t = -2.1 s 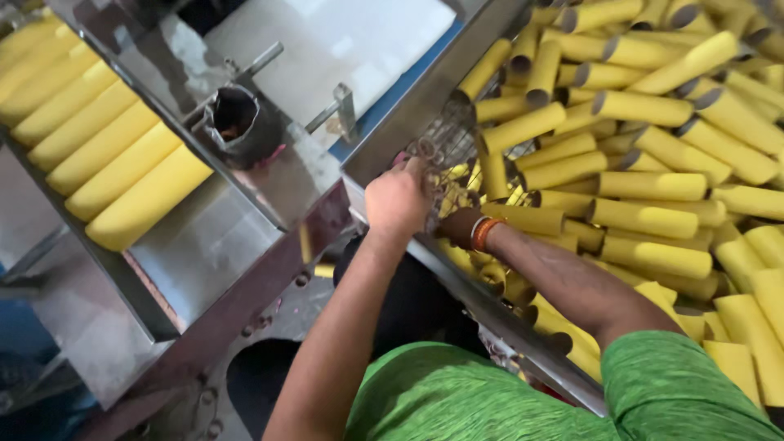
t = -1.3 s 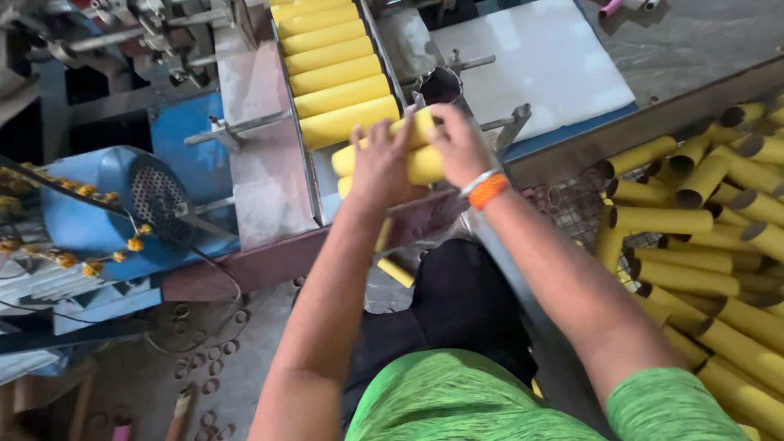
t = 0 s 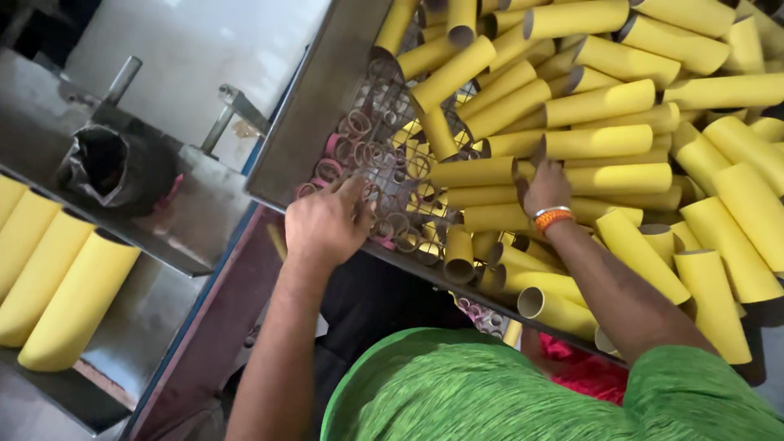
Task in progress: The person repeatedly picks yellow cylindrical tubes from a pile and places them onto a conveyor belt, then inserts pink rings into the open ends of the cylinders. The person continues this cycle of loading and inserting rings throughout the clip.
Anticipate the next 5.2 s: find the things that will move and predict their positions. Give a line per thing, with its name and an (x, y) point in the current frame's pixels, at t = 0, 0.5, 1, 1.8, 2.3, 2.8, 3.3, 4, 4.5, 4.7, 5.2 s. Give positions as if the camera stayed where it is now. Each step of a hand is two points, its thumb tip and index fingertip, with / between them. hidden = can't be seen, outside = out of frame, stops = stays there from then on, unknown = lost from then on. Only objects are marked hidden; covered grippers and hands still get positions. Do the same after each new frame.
yellow tube: (480, 195) (446, 178) (116, 295) (88, 285) outside stops
yellow tube: (473, 173) (429, 137) (178, 220) (67, 166) (50, 227) (80, 295) (13, 288) stops
yellow tube: hidden hidden hidden hidden hidden hidden hidden (442, 130) (428, 132) (434, 137) (194, 235)
yellow tube: (452, 75) (452, 75) (452, 75) (452, 75) (452, 75) (452, 75) (452, 75) (426, 63) (392, 60) (383, 77) (203, 424)
left hand: (371, 206)/(360, 183) (352, 220)/(318, 170) (143, 295)/(69, 267) (144, 298)/(82, 295) (124, 296)/(26, 305) (97, 297)/(37, 275) (364, 206)/(344, 178) (374, 192)/(348, 181) (372, 193)/(347, 189) (370, 197)/(347, 182) (256, 239)/(171, 188)
right hand: (518, 177)/(532, 160) (469, 129)/(460, 113) (152, 144)/(135, 153) outside outside (218, 134)/(204, 114) (444, 174)/(447, 157) (432, 104)/(464, 54) (421, 102)/(429, 76) (412, 107)/(412, 81) (308, 253)/(274, 208)

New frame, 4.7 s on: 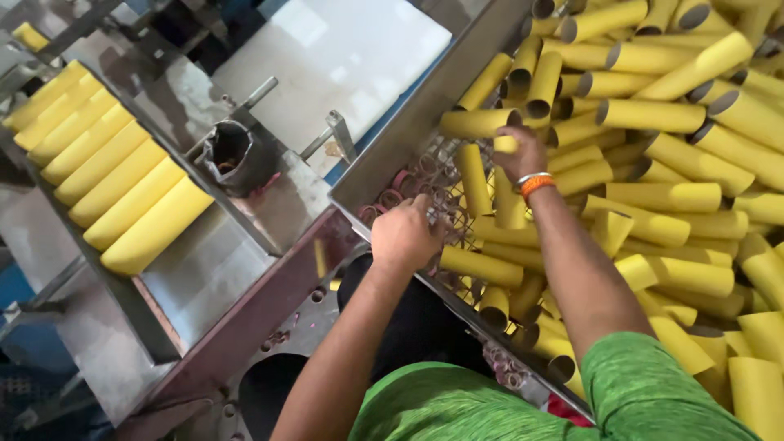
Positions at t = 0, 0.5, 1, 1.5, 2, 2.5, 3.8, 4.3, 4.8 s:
yellow tube: (507, 184) (316, 215) (165, 258) (111, 227) (111, 227) (111, 227) (111, 227) hidden hidden
yellow tube: (479, 124) (337, 346) (194, 257) (189, 263) (128, 234) (128, 234) (128, 234) hidden hidden
pair of yellow tubes: hidden hidden hidden hidden (507, 247) (526, 237) (172, 283) (128, 245) (128, 245)
left hand: (444, 222)/(427, 205) (353, 232)/(309, 175) (172, 258)/(154, 231) (209, 273)/(172, 241) (396, 228)/(390, 195) (429, 220)/(414, 201) (230, 289)/(156, 228) (322, 227)/(302, 189) (430, 223)/(412, 200)
right hand: (492, 154)/(497, 132) (409, 247)/(397, 204) (230, 219)/(235, 196) (297, 199)/(295, 187) (508, 211)/(519, 194) (471, 242)/(467, 237) (191, 229)/(190, 225) (487, 182)/(489, 177) (475, 241)/(458, 232)

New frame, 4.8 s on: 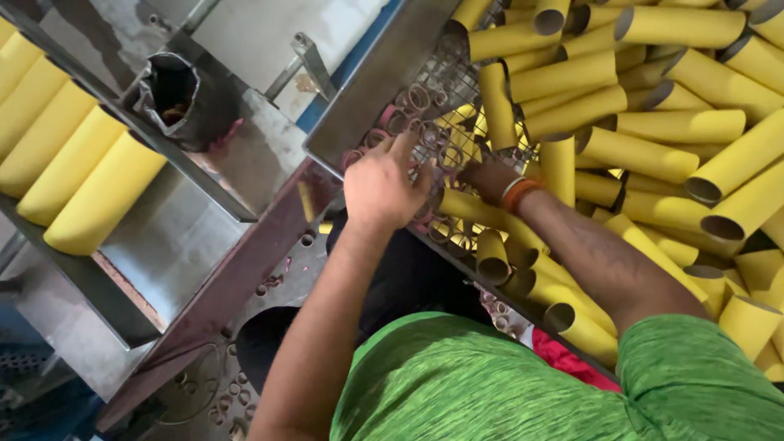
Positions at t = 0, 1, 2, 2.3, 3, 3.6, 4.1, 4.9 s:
pair of yellow tubes: (478, 206) (204, 197) (107, 208) (107, 208) (107, 208) (107, 208) hidden hidden
pair of yellow tubes: hidden hidden hidden hidden hidden (276, 141) (184, 220) (98, 194)
left hand: (431, 164)/(411, 139) (286, 222)/(174, 153) (422, 187)/(413, 142) (436, 178)/(418, 143) (433, 174)/(424, 164) (310, 222)/(194, 168) (216, 251)/(144, 201) (450, 197)/(432, 156)
right hand: (476, 187)/(458, 178) (257, 134)/(240, 109) (510, 184)/(509, 165) (503, 197)/(513, 184) (438, 197)/(438, 194) (325, 105)/(328, 99) (272, 161)/(267, 142) (549, 172)/(572, 138)

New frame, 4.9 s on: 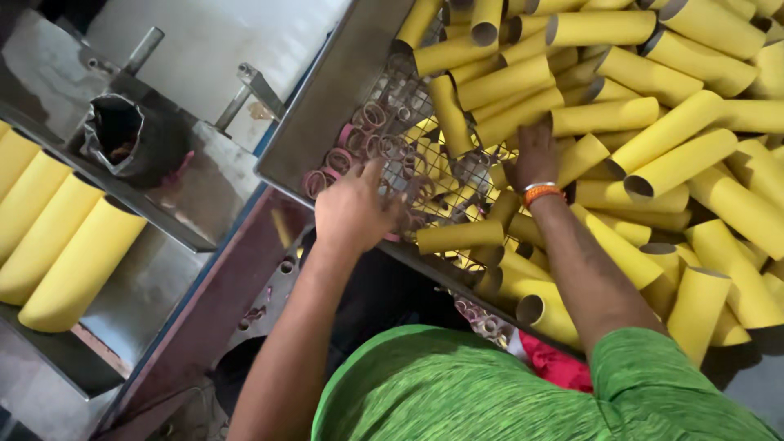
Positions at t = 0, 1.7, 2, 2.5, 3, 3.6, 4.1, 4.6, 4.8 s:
bunch of three yellow tubes: hidden (270, 131) (110, 247) (125, 254) (107, 251) (49, 249) stops
bunch of yellow tubes: hidden hidden hidden hidden hidden hidden (480, 199) (460, 207) (435, 203)
left hand: (404, 201)/(381, 163) (252, 409)/(215, 371) (250, 320)/(207, 289) (175, 332)/(108, 301) (143, 364)/(65, 338) outside/(303, 429) (383, 264)/(386, 237) (379, 199)/(378, 195) (383, 212)/(368, 177)
right hand: (505, 164)/(522, 128) (354, 70)/(365, 54) (138, 177)/(137, 165) (122, 211)/(127, 197) (122, 204)/(112, 173) (300, 147)/(304, 127) (504, 153)/(522, 130) (475, 165)/(488, 141) (455, 160)/(448, 133)

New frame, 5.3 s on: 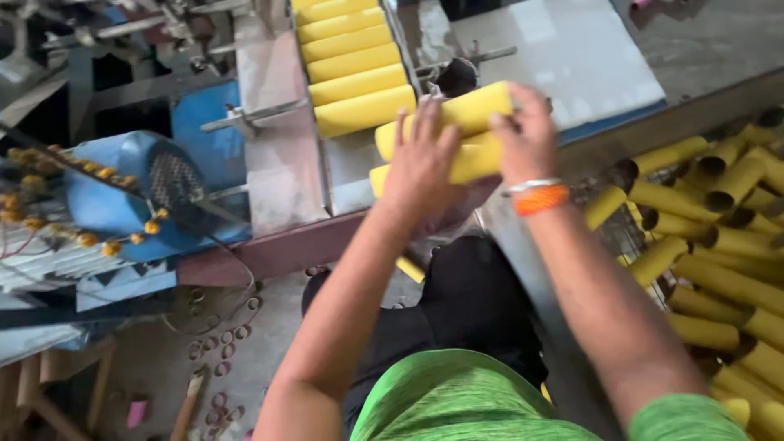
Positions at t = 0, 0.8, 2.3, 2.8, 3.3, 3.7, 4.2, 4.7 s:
bunch of yellow tubes: (443, 141) (377, 131) (377, 131) hidden hidden hidden hidden hidden
yellow tube: hidden hidden (443, 150) (386, 157) (377, 132) (367, 105) stops
yellow tube: hidden hidden (625, 107) (488, 42) (476, 42) (426, 124) (370, 159) (362, 112)
left hand: (470, 190)/(457, 132) (577, 217)/(588, 175) (439, 176)/(444, 127) (390, 177)/(384, 137) (401, 170)/(388, 140) (422, 166)/(408, 124) (409, 173)/(414, 135) (622, 237)/(625, 212)
right hand: (495, 121)/(507, 90) (620, 258)/(634, 243) (688, 111)/(710, 69) (507, 22)/(497, 2) (492, 15)/outside (468, 102)/(470, 92) (570, 184)/(573, 174) (611, 293)/(637, 282)

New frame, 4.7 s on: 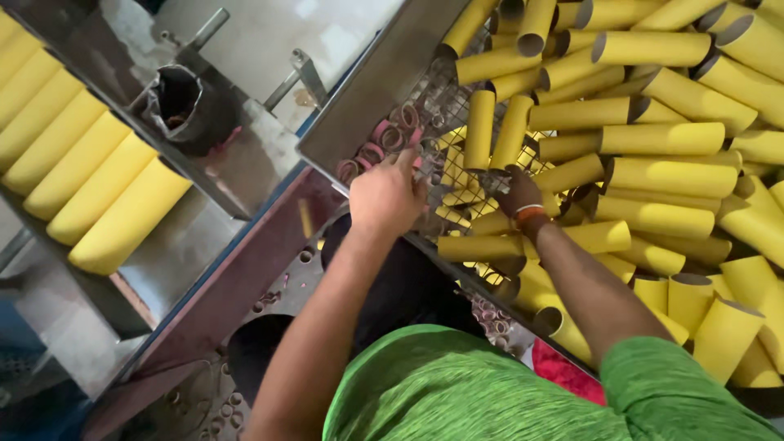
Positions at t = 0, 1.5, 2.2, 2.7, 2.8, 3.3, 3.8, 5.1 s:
pair of yellow tubes: (495, 131) (146, 258) (122, 234) (122, 234) (122, 234) (122, 234) (122, 234) hidden
pair of yellow tubes: hidden hidden hidden (534, 221) (545, 215) (490, 219) (258, 194) (144, 241)
left hand: (426, 179)/(415, 153) (213, 266)/(130, 198) (439, 214)/(432, 157) (435, 187)/(429, 167) (436, 186)/(429, 170) (425, 182)/(420, 173) (318, 238)/(251, 207) (427, 201)/(416, 172)
right hand: (492, 187)/(506, 164) (191, 203)/(143, 191) (516, 217)/(522, 194) (553, 205)/(566, 185) (570, 186)/(580, 173) (509, 200)/(502, 188) (367, 108)/(368, 65) (462, 212)/(465, 171)

